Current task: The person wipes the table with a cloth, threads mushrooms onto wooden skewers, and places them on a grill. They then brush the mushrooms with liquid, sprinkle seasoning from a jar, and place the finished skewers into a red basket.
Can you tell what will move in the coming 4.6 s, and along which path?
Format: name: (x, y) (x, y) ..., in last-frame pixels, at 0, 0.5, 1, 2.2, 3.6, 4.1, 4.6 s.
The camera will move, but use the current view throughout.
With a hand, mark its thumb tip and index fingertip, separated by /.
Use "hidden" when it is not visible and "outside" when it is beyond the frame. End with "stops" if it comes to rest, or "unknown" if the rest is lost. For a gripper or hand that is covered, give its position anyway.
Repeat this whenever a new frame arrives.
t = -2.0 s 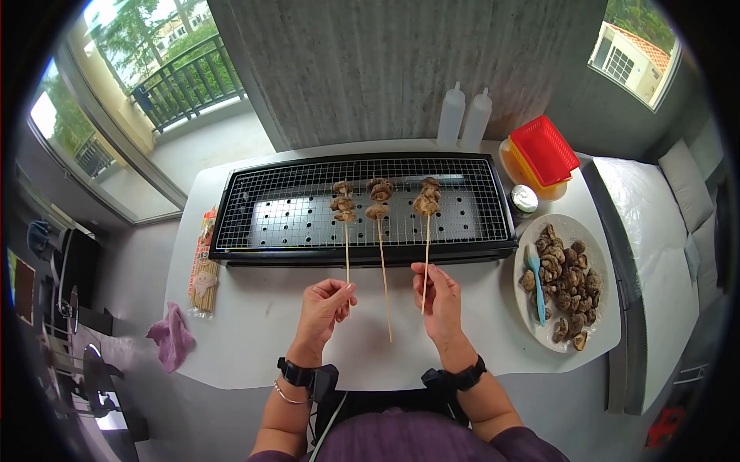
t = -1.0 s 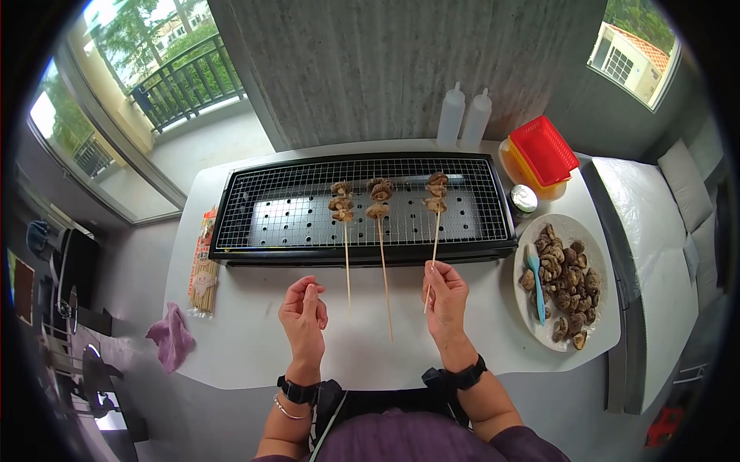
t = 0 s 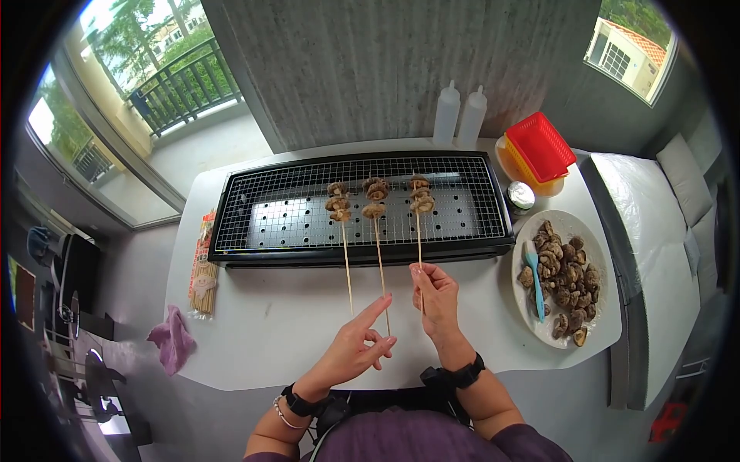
mushroom skewer: (375, 213) (377, 212) (386, 210) (385, 216) (385, 216) (389, 215) (393, 211)
mushroom skewer: (420, 208) (418, 205) (437, 207) (434, 209) (427, 205) (435, 206) (445, 206)
left hand: (392, 339)/(393, 302) (397, 328)/(399, 299) (399, 328)/(397, 298) (338, 322)/(350, 317) (385, 307)/(382, 284) (405, 307)/(403, 278) (403, 301)/(403, 272)
right hand: (416, 268)/(414, 268) (417, 267)/(414, 267) (424, 267)/(421, 260) (427, 265)/(414, 262) (435, 263)/(428, 256) (438, 263)/(430, 257) (442, 263)/(434, 257)

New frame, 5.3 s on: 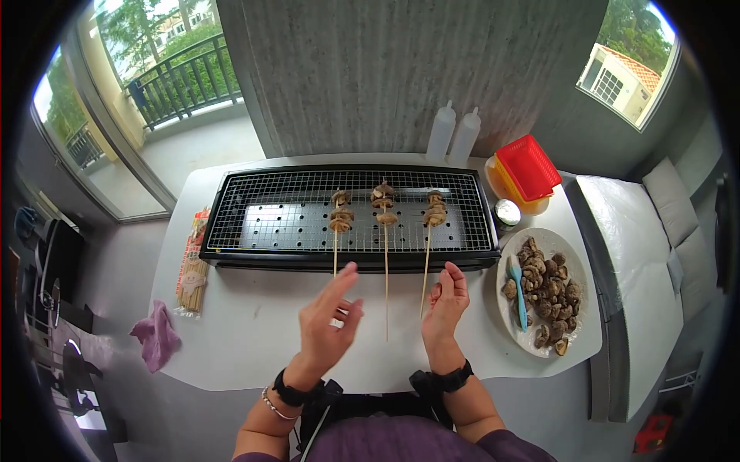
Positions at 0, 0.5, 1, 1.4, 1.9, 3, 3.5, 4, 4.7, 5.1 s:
mushroom skewer: (385, 221) (385, 221) (385, 221) (385, 221) (385, 221) (385, 221) (385, 221) (401, 222) (491, 271) (497, 272)
mushroom skewer: (432, 221) (432, 221) (432, 221) (432, 221) (432, 221) (492, 245) (509, 271) (512, 289) (500, 285) (512, 287)
red plastic basket: (528, 166) (528, 166) (528, 167) (541, 161) (541, 223) (495, 237) (507, 252) (513, 270) (499, 265) (511, 265)
left hand: (356, 303)/(354, 275) (292, 270)/(289, 252) (294, 271)/(292, 254) (292, 270)/(289, 254) (415, 328)/(420, 294) (446, 327)/(457, 335) (389, 311)/(383, 279) (399, 301)/(409, 293) (434, 330)/(439, 325) (335, 287)/(333, 278)
right hand: (446, 272)/(448, 267) (569, 204)/(567, 197) (557, 176)/(558, 179) (569, 180)/(568, 181) (574, 259)/(573, 254) (514, 287)/(517, 284) (520, 302)/(524, 300) (522, 320)/(527, 319) (512, 315)/(516, 313) (522, 315)/(525, 313)

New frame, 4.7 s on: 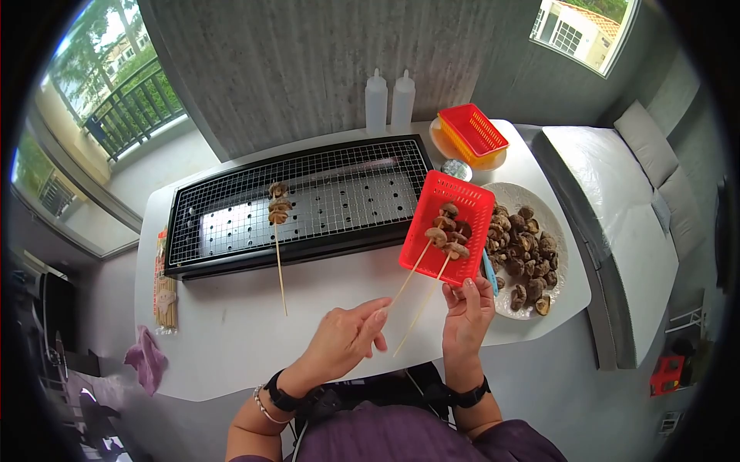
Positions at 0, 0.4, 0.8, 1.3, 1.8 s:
mushroom skewer: (277, 218) (278, 219) (342, 199) (436, 244) (427, 246)
mushroom skewer: (435, 237) (448, 237) (443, 240) (432, 246) (416, 252)
mushroom skewer: (454, 251) (467, 251) (463, 254) (454, 259) (445, 267)
left hand: (374, 310)/(384, 303) (279, 279)/(277, 271) (317, 287)/(334, 300) (390, 300)/(378, 300) (347, 293)/(364, 310)
right hand: (471, 281)/(476, 279) (482, 281)/(486, 277) (477, 285)/(482, 283) (468, 289)/(469, 287) (460, 295)/(464, 290)

